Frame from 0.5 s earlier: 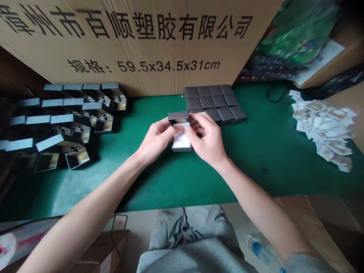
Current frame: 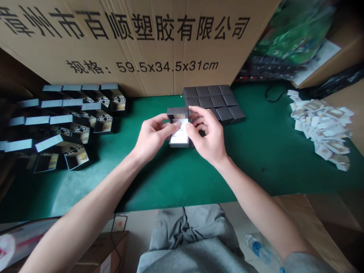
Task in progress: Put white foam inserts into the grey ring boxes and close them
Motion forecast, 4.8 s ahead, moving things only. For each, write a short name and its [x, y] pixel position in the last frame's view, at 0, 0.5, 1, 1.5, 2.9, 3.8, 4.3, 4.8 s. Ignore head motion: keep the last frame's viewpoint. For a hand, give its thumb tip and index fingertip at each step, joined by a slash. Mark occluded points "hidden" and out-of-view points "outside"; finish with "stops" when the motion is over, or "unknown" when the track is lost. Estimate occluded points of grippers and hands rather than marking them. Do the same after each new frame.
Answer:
grey hinged ring box: [179, 127] [175, 124] [178, 124] [176, 124] [181, 128] [175, 121] [166, 116] [159, 122]
white foam ring cushion: [179, 136] [175, 134] [176, 134] [174, 133] [179, 138] [174, 131] [168, 124] [163, 129]
left hand: [182, 124]/[180, 120] [178, 121]/[179, 119] [177, 123]/[180, 120] [176, 123]/[175, 116] [176, 126]/[181, 115] [170, 121]/[172, 112] [165, 114]/[161, 112] [167, 116]/[163, 113]
right hand: [187, 124]/[187, 110] [181, 137]/[180, 139] [183, 134]/[178, 132] [182, 133]/[178, 132] [182, 135]/[176, 127] [180, 134]/[177, 135] [181, 134]/[182, 141] [181, 134]/[185, 144]

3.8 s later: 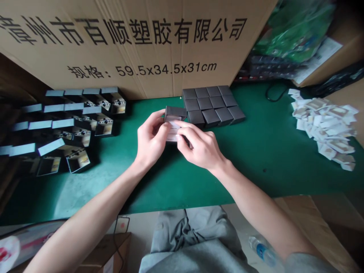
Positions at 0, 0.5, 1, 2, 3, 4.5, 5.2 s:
grey hinged ring box: [175, 124] [165, 119] [158, 124] [153, 121] [161, 122] [156, 124] [166, 130]
white foam ring cushion: [173, 133] [167, 126] [163, 131] [156, 125] [163, 126] [156, 130] [166, 138]
white foam lid insert: hidden hidden hidden hidden [283, 119] [189, 133] [188, 124]
left hand: [170, 124]/[171, 114] [164, 116]/[160, 114] [166, 119]/[162, 115] [156, 115]/[158, 116] [146, 104]/[166, 108] [142, 98]/[160, 108] unknown
right hand: [179, 136]/[176, 137] [180, 136]/[182, 143] [181, 136]/[185, 145] [198, 121]/[199, 134] [275, 120]/[282, 112] [191, 124]/[189, 123] [196, 130]/[194, 124]

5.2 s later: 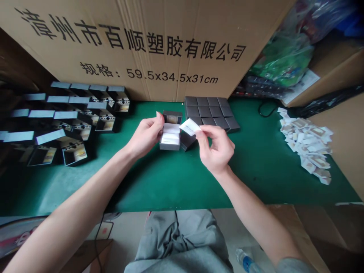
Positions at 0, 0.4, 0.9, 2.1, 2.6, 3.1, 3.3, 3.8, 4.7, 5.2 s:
grey hinged ring box: [168, 131] [174, 135] [176, 135] [177, 139] [179, 140] [176, 141] [175, 142] [173, 135] [171, 135] [170, 140]
white foam ring cushion: [167, 139] [173, 145] [175, 144] [175, 149] [177, 151] [173, 149] [171, 150] [171, 141] [168, 142] [167, 148]
white foam lid insert: [190, 127] [174, 136] [175, 135] [177, 139] [180, 139] [178, 137] [177, 137] [177, 126] [173, 128] [172, 134]
right hand: [197, 134]/[196, 128] [184, 142]/[174, 141] [185, 139]/[178, 137] [184, 135]/[185, 127] [186, 134]/[188, 126] [188, 133]/[187, 126] [187, 134]/[185, 127] [189, 133]/[188, 123] [188, 133]/[186, 128] [189, 133]/[183, 131]

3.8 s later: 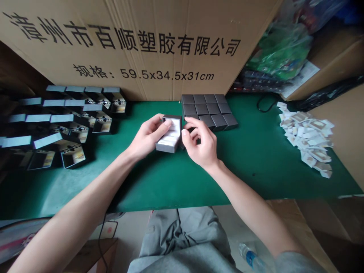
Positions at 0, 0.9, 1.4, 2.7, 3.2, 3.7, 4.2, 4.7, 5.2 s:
white foam ring cushion: [168, 140] [165, 142] [164, 147] [166, 143] [164, 146] [164, 142] [166, 137] [170, 135] [171, 135]
white foam lid insert: [173, 125] [169, 127] [169, 133] [168, 129] [168, 130] [166, 125] [163, 122] [166, 120] [167, 119]
left hand: [173, 122]/[172, 125] [174, 124]/[166, 120] [178, 130]/[164, 128] [177, 128]/[166, 123] [179, 130]/[167, 125] [174, 124]/[165, 121] [170, 120]/[165, 116] [174, 123]/[168, 111] [176, 125]/[169, 111]
right hand: [185, 131]/[184, 122] [184, 131]/[182, 126] [185, 132]/[180, 130] [184, 133]/[179, 131] [184, 133]/[178, 131] [184, 134]/[178, 131] [176, 141]/[174, 137] [173, 142]/[174, 134] [174, 142]/[175, 134]

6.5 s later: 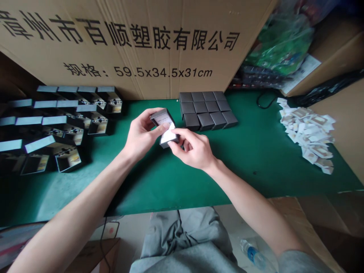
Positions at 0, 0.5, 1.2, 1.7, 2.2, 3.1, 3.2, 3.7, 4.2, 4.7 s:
left hand: [171, 125]/[165, 113] [171, 122]/[164, 111] [168, 121]/[163, 117] [171, 123]/[164, 120] [171, 122]/[165, 119] [171, 123]/[165, 119] [171, 123]/[165, 118] [172, 123]/[165, 119] stops
right hand: [172, 143]/[171, 135] [172, 142]/[171, 135] [171, 145]/[171, 139] [168, 148]/[169, 141] [164, 152]/[168, 141] stops

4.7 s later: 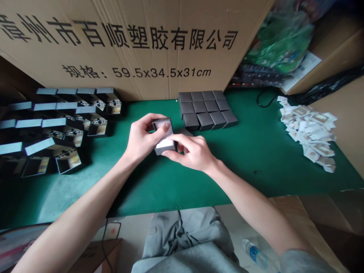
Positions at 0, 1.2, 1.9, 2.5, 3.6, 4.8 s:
grey hinged ring box: [164, 136] [169, 143] [181, 132] [186, 130] [184, 133] [180, 136]
white foam ring cushion: [164, 143] [170, 152] [181, 140] [182, 136] [181, 139] hidden
white foam lid insert: [163, 127] [170, 136] [182, 123] [191, 122] [188, 128] hidden
left hand: [172, 125]/[167, 121] [176, 131]/[173, 126] [171, 128]/[173, 120] [181, 150]/[180, 117] [180, 149]/[179, 125] [182, 142]/[181, 139]
right hand: [163, 154]/[168, 143] [177, 130]/[176, 132] [192, 112]/[186, 129] [207, 108]/[196, 134] [194, 121]/[182, 125] [182, 134]/[177, 122]

